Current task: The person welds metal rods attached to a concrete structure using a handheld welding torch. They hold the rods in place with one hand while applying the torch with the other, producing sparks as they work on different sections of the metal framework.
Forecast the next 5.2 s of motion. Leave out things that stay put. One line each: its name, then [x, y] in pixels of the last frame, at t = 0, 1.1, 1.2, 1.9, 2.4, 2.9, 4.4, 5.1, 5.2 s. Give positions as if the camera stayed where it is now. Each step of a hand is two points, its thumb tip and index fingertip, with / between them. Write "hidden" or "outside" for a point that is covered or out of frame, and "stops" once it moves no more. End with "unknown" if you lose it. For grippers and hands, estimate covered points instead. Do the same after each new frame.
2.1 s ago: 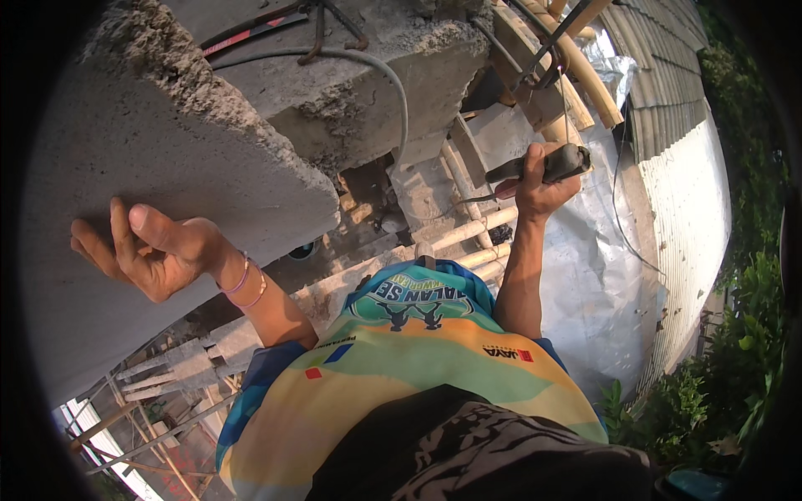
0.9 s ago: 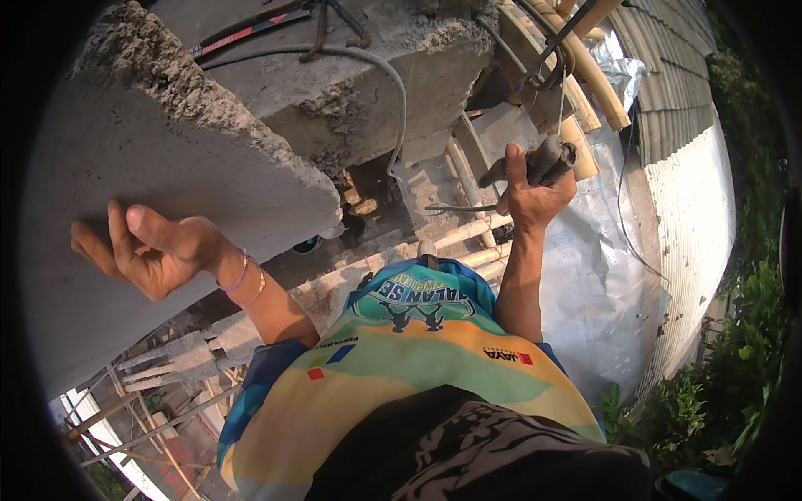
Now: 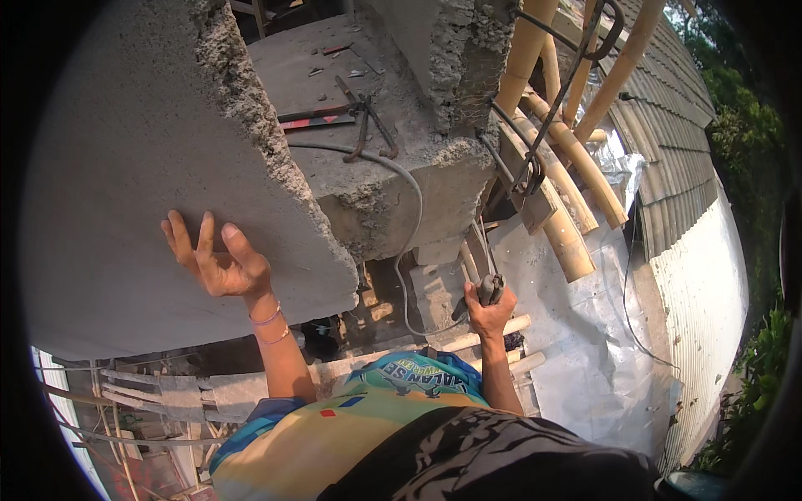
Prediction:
red and black welding electrode holder: [486, 293] [546, 295] [547, 293] [537, 279] [539, 276] [538, 275] [574, 275] [554, 255] [555, 255]
left hand: [227, 227]/[207, 210] [366, 254]/[335, 232] [321, 237]/[271, 221] [239, 220]/[201, 212] [237, 221]/[201, 213] [237, 221]/[200, 212] [227, 231]/[200, 221] [220, 240]/[205, 227] [222, 240]/[205, 226]
right hand: [465, 284]/[478, 288] [521, 314]/[531, 284] [529, 309]/[534, 283] [524, 288]/[534, 269] [524, 284]/[534, 265] [525, 283]/[534, 263] [566, 286]/[569, 267] [537, 260]/[545, 260] [537, 260]/[547, 258]

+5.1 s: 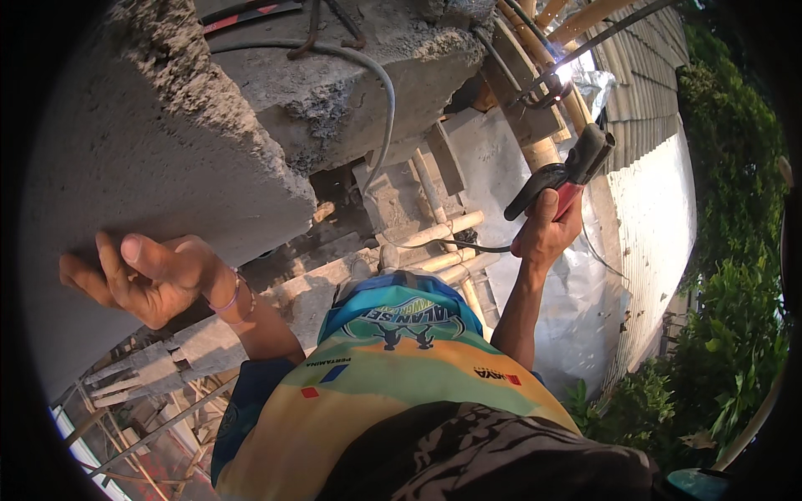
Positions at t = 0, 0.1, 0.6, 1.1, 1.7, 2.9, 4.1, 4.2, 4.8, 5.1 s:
red and black welding electrode holder: [563, 183] [564, 183] [560, 176] [560, 170] stops
right hand: [548, 189]/[546, 183] [549, 188]/[549, 181] [546, 180]/[543, 176] [542, 174]/[544, 174] [542, 171]/[544, 171] [540, 167]/[544, 165] [546, 171]/[545, 166] [546, 172]/[545, 166] [539, 174]/[542, 169] [541, 169]/[542, 167]

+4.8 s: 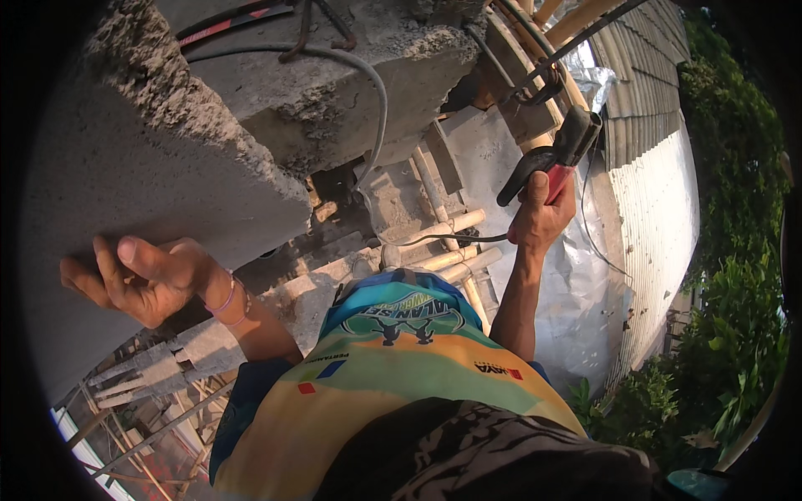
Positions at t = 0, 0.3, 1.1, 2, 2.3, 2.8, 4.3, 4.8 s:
red and black welding electrode holder: [554, 165] [555, 161] [552, 155] [551, 153] [544, 150] [542, 147] [537, 141] [560, 176]
left hand: [124, 239]/[101, 227] [122, 242]/[100, 227] [123, 243]/[101, 229] [142, 200]/[84, 230] [142, 197]/[82, 221] [143, 199]/[84, 219] [146, 200]/[91, 219] [157, 201]/[90, 214]
right hand: [534, 171]/[537, 167] [535, 166]/[538, 165] [535, 162]/[536, 161] [572, 164]/[529, 162] [562, 161]/[522, 158] [558, 157]/[520, 161] [553, 145]/[518, 151] [584, 187]/[549, 159]

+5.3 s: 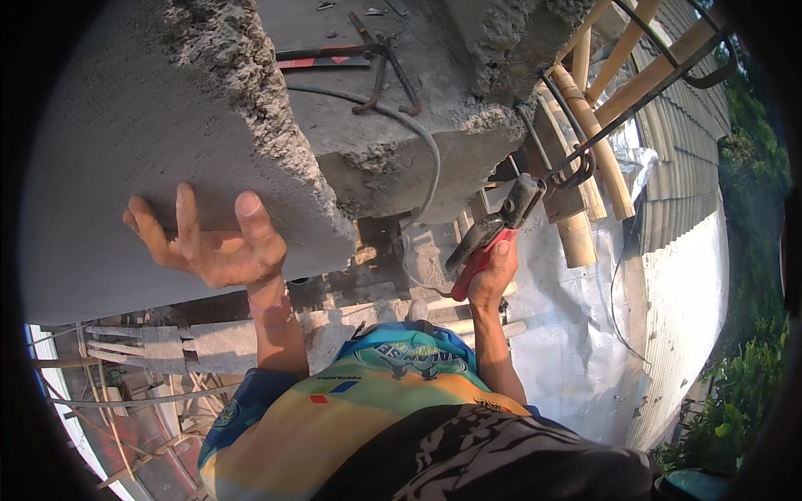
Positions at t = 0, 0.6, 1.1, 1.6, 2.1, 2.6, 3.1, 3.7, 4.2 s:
red and black welding electrode holder: [495, 235] [477, 199] [458, 279] [471, 292] [500, 308] [546, 300] [563, 248] [560, 212] [559, 210]
left hand: [259, 194]/[194, 177] [232, 224]/[205, 191] [237, 211]/[197, 190] [429, 243]/[426, 230] [405, 40]/[382, 26] [330, 43]/[307, 46] [340, 40]/[330, 38] [341, 45]/[312, 49] [339, 50]/[315, 52]
right hand: [511, 243]/[489, 220] [497, 201]/[465, 187] [439, 307]/[458, 269] [483, 305]/[458, 281] [525, 304]/[505, 285] [545, 303]/[550, 281] [517, 258]/[568, 239] [520, 231]/[569, 212] [517, 227]/[567, 211]

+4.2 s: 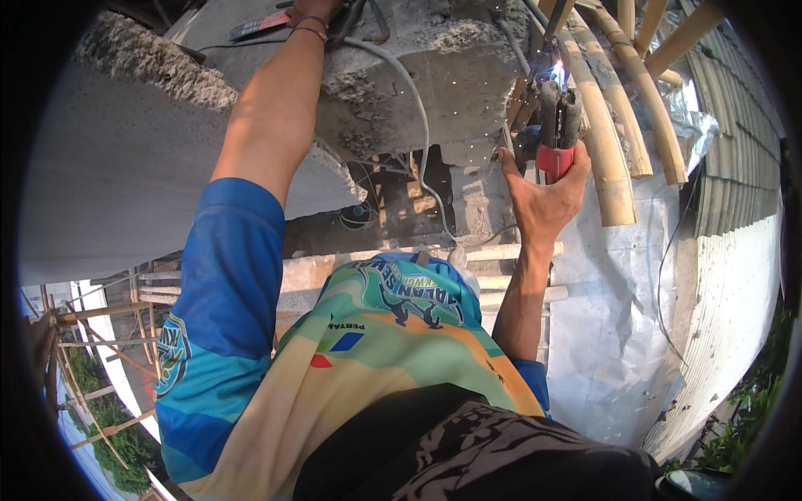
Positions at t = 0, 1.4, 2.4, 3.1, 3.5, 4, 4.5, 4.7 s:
red and black welding electrode holder: [556, 135] [558, 134] [560, 133] [562, 138] [608, 237] [526, 309] [544, 306] [516, 317]
left hand: [339, 1]/[319, 6] outside/[314, 4] outside/[317, 4] [337, 2]/[322, 6] outside/[325, 2] outside outside outside
right hand: [506, 153]/[567, 137] [511, 153]/[571, 133] [514, 149]/[572, 128] [515, 161]/[573, 141] [606, 233]/[632, 214] [551, 321]/[548, 309] [530, 307]/[537, 311] [503, 312]/[512, 315]

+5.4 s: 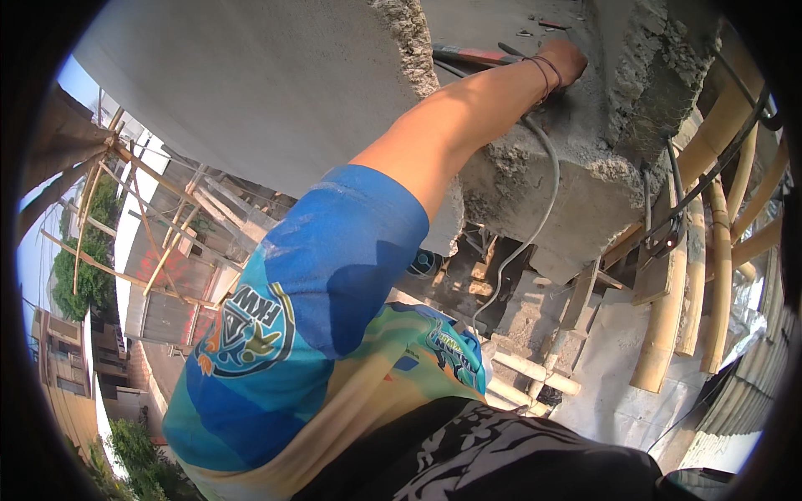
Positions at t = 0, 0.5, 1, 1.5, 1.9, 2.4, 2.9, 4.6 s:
red and black welding electrode holder: [495, 418] [487, 412] [474, 424] [478, 417] [482, 419] [485, 417] [490, 412] [521, 400]
left hand: [565, 67]/[565, 67] [548, 78]/[545, 74] [538, 83]/[536, 84] [527, 79]/[530, 75] [561, 83]/[559, 78] [583, 85]/[586, 81] [593, 96]/[588, 90] outside
right hand: [495, 408]/[497, 413] [490, 402]/[492, 406] [477, 414]/[477, 418] [487, 405]/[485, 409] [486, 410]/[486, 413] [486, 408]/[486, 411] [487, 403]/[486, 408] [510, 395]/[511, 398]

